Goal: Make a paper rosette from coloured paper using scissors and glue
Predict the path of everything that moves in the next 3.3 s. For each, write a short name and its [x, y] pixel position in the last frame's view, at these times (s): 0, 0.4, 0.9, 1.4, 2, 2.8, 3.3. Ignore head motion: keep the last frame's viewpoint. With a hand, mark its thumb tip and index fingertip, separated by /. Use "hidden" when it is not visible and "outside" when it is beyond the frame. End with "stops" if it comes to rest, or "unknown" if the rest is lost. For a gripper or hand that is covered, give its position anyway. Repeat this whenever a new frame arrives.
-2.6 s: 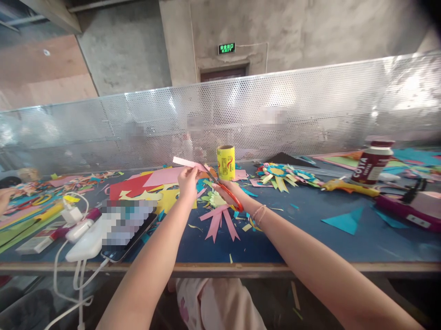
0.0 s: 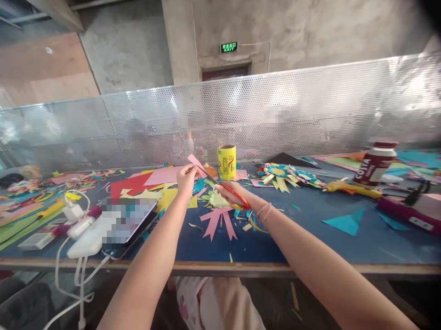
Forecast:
red and yellow scissors: [224, 186] [224, 186] [224, 186] [224, 189] [224, 187] [234, 185] [234, 185]
pink paper strip: [196, 165] [194, 157] [197, 168] [191, 160] [184, 161] [200, 169] [210, 174]
left hand: [197, 167]/[197, 165] [197, 166]/[196, 165] [195, 168]/[195, 165] [193, 162]/[193, 165] [188, 161]/[189, 165] unknown
right hand: [213, 186]/[223, 193] [213, 187]/[224, 194] [213, 188]/[223, 194] [212, 189]/[224, 195] [215, 189]/[222, 194] [220, 180]/[226, 180] [223, 183]/[227, 183]

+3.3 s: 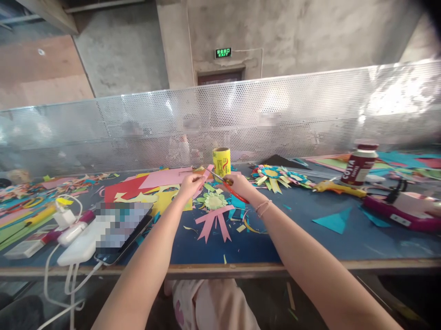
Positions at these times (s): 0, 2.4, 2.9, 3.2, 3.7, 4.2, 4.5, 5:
red and yellow scissors: [227, 187] [246, 198] stops
pink paper strip: [205, 177] [204, 189] [204, 188] [206, 187] [207, 185] [215, 191] [220, 194] [220, 195]
yellow glue gun: [339, 188] [339, 188] [339, 188] [328, 184] [306, 148] [257, 171] [252, 177] [249, 179]
left hand: [207, 177]/[206, 181] [206, 187]/[206, 186] [208, 189]/[207, 189] [209, 186]/[207, 188] [212, 182]/[209, 186] [216, 189]/[215, 194] [220, 196]/[218, 201] [221, 195]/[219, 201]

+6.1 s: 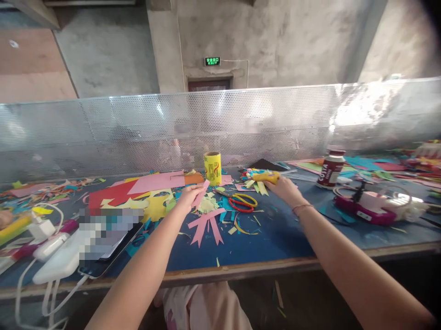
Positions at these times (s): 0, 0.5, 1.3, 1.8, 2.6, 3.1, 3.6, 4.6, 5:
pink paper strip: [201, 193] [200, 190] [216, 188] [219, 187] [200, 193] [207, 194] stops
yellow glue gun: [267, 178] [304, 195] stops
pale green paper rosette with pink tails: [207, 204] [207, 204] [206, 205] [207, 200] [184, 170] [196, 173] [196, 173] stops
left hand: [206, 189]/[205, 188] [205, 187]/[200, 187] [207, 204]/[199, 201] [204, 198]/[195, 189] [182, 172]/[178, 173] [194, 175]/[188, 175] [194, 175]/[188, 174] [193, 171]/[186, 170] [193, 171]/[186, 170]
right hand: [264, 182]/[270, 183] [256, 186]/[261, 189] [215, 184]/[219, 183] [218, 182]/[220, 181] [198, 197]/[197, 197] [200, 187]/[201, 187] [201, 188]/[204, 188] [205, 194]/[202, 182] [206, 192]/[203, 183]

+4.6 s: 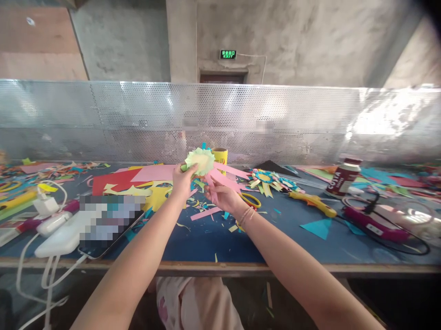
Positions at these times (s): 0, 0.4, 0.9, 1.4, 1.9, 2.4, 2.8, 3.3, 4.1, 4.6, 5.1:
pink paper strip: [212, 190] [213, 189] [208, 189] [199, 189] [201, 199] [205, 193] [203, 194] [202, 193] [200, 195] hidden hidden
pink paper strip: [207, 212] [207, 212] [207, 212] [207, 212] [207, 212] [207, 212] [207, 212] [207, 212] [207, 212] [208, 212] [221, 169]
pale green paper rosette with pink tails: [201, 162] [201, 163] [201, 163] [195, 163] [208, 175] [213, 169] [213, 170] [212, 169] [211, 170] hidden hidden
left hand: [199, 164]/[192, 162] [198, 165]/[192, 163] [198, 165]/[190, 164] [191, 164]/[180, 161] [205, 176]/[196, 167] [212, 179]/[208, 176] [210, 179]/[208, 176] stops
right hand: [209, 189]/[207, 176] [209, 187]/[207, 177] [206, 188]/[201, 176] [217, 179]/[216, 179] [214, 181]/[213, 178] [216, 177]/[219, 174] [215, 178]/[218, 174] [215, 177]/[218, 175] [214, 177]/[216, 177] [221, 211]/[218, 207] [228, 179]/[229, 180]

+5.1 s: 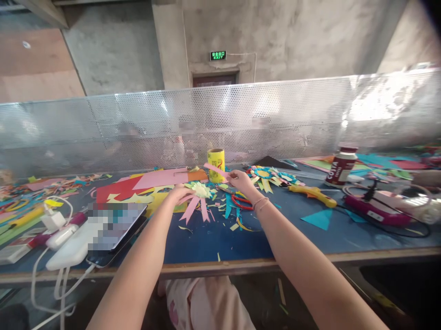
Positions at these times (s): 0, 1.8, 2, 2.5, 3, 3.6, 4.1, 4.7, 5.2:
red and yellow scissors: [238, 199] [235, 190] [227, 181] [220, 187] [218, 189] [217, 190] [218, 188] [231, 192] [233, 194]
pink paper strip: [218, 171] [195, 174] [193, 171] [196, 169] [202, 170] [201, 169] [200, 172] [196, 182] [195, 185]
right hand: [227, 179]/[227, 180] [229, 187]/[233, 186] [221, 184]/[228, 176] [215, 191]/[220, 182] [211, 192]/[218, 189] [210, 192]/[218, 192] [211, 193]/[219, 190] [229, 193]/[235, 189] [237, 192]/[238, 185]

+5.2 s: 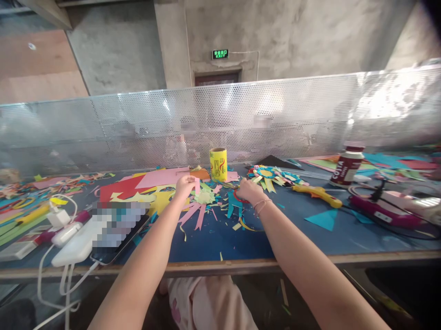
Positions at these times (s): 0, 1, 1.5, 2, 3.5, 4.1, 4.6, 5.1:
red and yellow scissors: [236, 193] [252, 193] stops
pink paper strip: [197, 184] [210, 180] [209, 183] [212, 184] [222, 189] [222, 190] [221, 188] [219, 186]
yellow glue gun: [317, 192] [317, 192] [317, 192] hidden [250, 171] [249, 171] [250, 171] [260, 171]
left hand: [198, 183]/[195, 179] [213, 183]/[210, 178] [215, 184]/[210, 184] [216, 185]/[213, 187] [226, 192]/[220, 193] [225, 193]/[220, 193] [224, 191]/[219, 192] [222, 187]/[217, 188]
right hand: [239, 191]/[240, 185] [212, 182]/[206, 181] unknown

